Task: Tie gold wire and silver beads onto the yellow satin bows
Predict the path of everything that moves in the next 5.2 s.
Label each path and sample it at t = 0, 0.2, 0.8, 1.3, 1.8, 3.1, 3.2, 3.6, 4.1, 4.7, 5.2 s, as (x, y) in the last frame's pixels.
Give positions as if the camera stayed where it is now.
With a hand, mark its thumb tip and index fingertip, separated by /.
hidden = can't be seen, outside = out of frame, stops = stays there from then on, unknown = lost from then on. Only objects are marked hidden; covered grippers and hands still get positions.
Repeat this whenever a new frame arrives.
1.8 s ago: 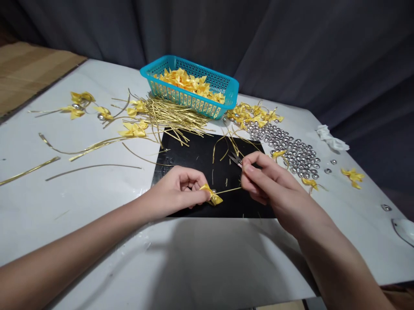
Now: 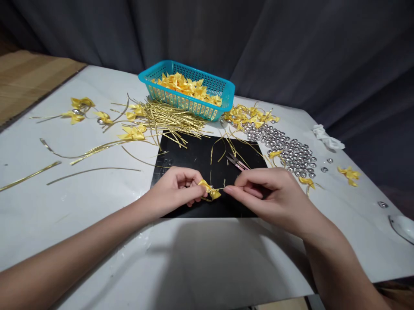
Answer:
yellow satin bow with gold wire and silver bead: (210, 190) (210, 190) (209, 191) (208, 193) (208, 191) (206, 172) (209, 174) (207, 170) (212, 168) (214, 164) (218, 170)
left hand: (210, 192)/(204, 197) (209, 192)/(203, 197) (210, 192)/(204, 198) (209, 193)/(201, 200) (209, 191)/(200, 197) (208, 172)/(190, 171) (213, 175)/(196, 158) (212, 172)/(202, 162) (210, 170)/(198, 158) (202, 162)/(188, 160) (217, 171)/(202, 167)
right hand: (226, 189)/(242, 202) (224, 192)/(227, 195) (217, 196)/(213, 195) (224, 195)/(223, 202) (230, 188)/(230, 194) (235, 157)/(237, 154) (246, 151)/(242, 145) (225, 164)/(239, 156) (216, 172)/(218, 167) (232, 163)/(233, 163) (227, 168)/(232, 161)

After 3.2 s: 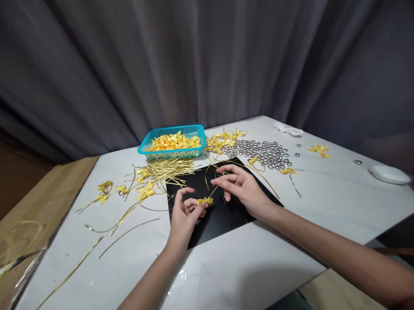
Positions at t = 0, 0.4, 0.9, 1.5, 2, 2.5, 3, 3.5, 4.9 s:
yellow satin bow with gold wire and silver bead: (205, 201) (204, 199) (207, 196) (206, 193) (210, 196) (209, 194) (210, 198) (210, 197) (216, 206)
left hand: (207, 201)/(194, 194) (206, 200)/(199, 194) (205, 198)/(196, 193) (197, 195)/(188, 198) (209, 197)/(200, 198) (204, 195)/(190, 204) (208, 197)/(195, 202) (206, 198)/(196, 204) (212, 202)/(206, 204)
right hand: (217, 179)/(218, 174) (212, 190)/(220, 180) (210, 198)/(212, 193) (215, 188)/(219, 186) (214, 193)/(218, 185) (215, 189)/(221, 182) (212, 198)/(218, 190) (212, 196)/(216, 185) (213, 210)/(214, 208)

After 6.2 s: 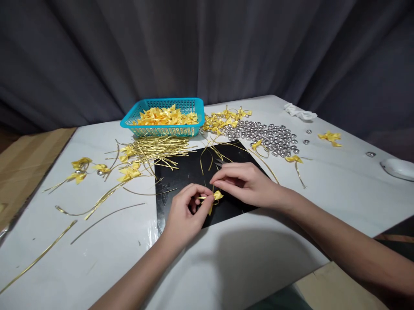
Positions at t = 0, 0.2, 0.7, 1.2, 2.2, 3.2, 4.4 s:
pink-handled thread snips: (222, 164) (222, 164) (222, 164) (222, 164) (233, 159) (227, 191) (228, 187)
left hand: (212, 196)/(213, 199) (211, 196)/(212, 202) (210, 201)/(212, 206) (212, 198)/(212, 199) (210, 200)/(217, 198) (211, 200)/(212, 183) (212, 203)/(211, 180)
right hand: (216, 182)/(213, 186) (216, 184)/(214, 188) (220, 180)/(217, 184) (218, 177)/(216, 180) (240, 159)/(241, 166) (228, 196)/(243, 196) (230, 191)/(247, 196)

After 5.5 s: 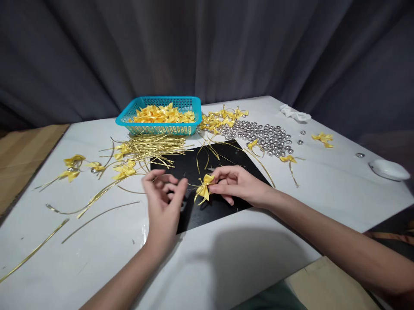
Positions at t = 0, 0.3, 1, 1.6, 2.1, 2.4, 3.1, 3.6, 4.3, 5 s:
yellow satin bow with gold wire and silver bead: (204, 188) (205, 185) (205, 183) (206, 183) (206, 197) (209, 193) (203, 186) (207, 194) (205, 188) (202, 189)
left hand: (184, 180)/(166, 172) (198, 185)/(195, 196) (200, 185)/(198, 194) (203, 188)/(201, 192) (205, 192)/(203, 200) (205, 192)/(204, 194) (194, 187)/(196, 189) (199, 201)/(206, 197) (200, 194)/(200, 193) (198, 191)/(199, 197)

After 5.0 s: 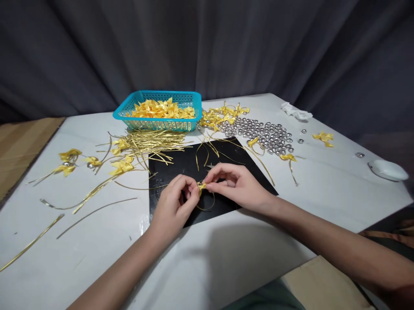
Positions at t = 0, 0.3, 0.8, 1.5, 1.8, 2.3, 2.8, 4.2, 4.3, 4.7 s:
left hand: (197, 188)/(198, 194) (200, 188)/(197, 191) (198, 185)/(189, 183) (201, 183)/(193, 184) (193, 177)/(180, 181) (197, 180)/(187, 183) (197, 187)/(194, 185) (197, 185)/(183, 187) (197, 185)/(184, 189) (199, 187)/(192, 188)
right hand: (206, 186)/(207, 184) (206, 183)/(211, 181) (210, 185)/(211, 169) (208, 183)/(210, 173) (213, 176)/(217, 170) (206, 184)/(209, 181) (206, 184)/(210, 174) (210, 179)/(218, 178) (209, 182)/(216, 178) (205, 186)/(207, 181)

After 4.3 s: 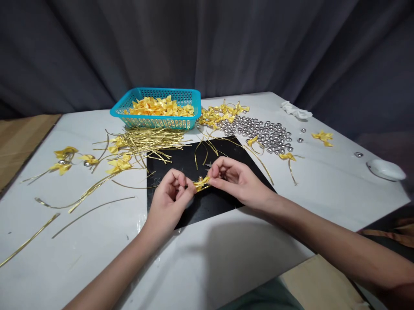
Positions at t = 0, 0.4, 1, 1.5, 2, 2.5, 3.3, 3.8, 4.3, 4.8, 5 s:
yellow satin bow with gold wire and silver bead: (202, 183) (202, 184) (202, 187) (204, 185) (208, 183) (208, 188) (200, 187) (201, 197) (195, 205) stops
pink-handled thread snips: (213, 167) (213, 167) (213, 167) (213, 167) (213, 167) (219, 169) (221, 184) (210, 184) (208, 192) (207, 195) (209, 192)
left hand: (196, 184)/(182, 188) (197, 186)/(190, 187) (197, 188)/(198, 186) (199, 188)/(202, 190) (200, 189)/(202, 189) (201, 188)/(202, 188) (195, 183)/(188, 176) (193, 186)/(188, 179) (192, 192)/(189, 182) stops
right hand: (208, 181)/(215, 177) (203, 185)/(206, 180) (203, 187)/(206, 187) (203, 187)/(205, 185) (217, 172)/(214, 169) (225, 168)/(226, 172) (212, 196)/(227, 193) (209, 193)/(215, 193) (208, 200)/(218, 200) (207, 200)/(216, 204) (209, 198)/(216, 200)

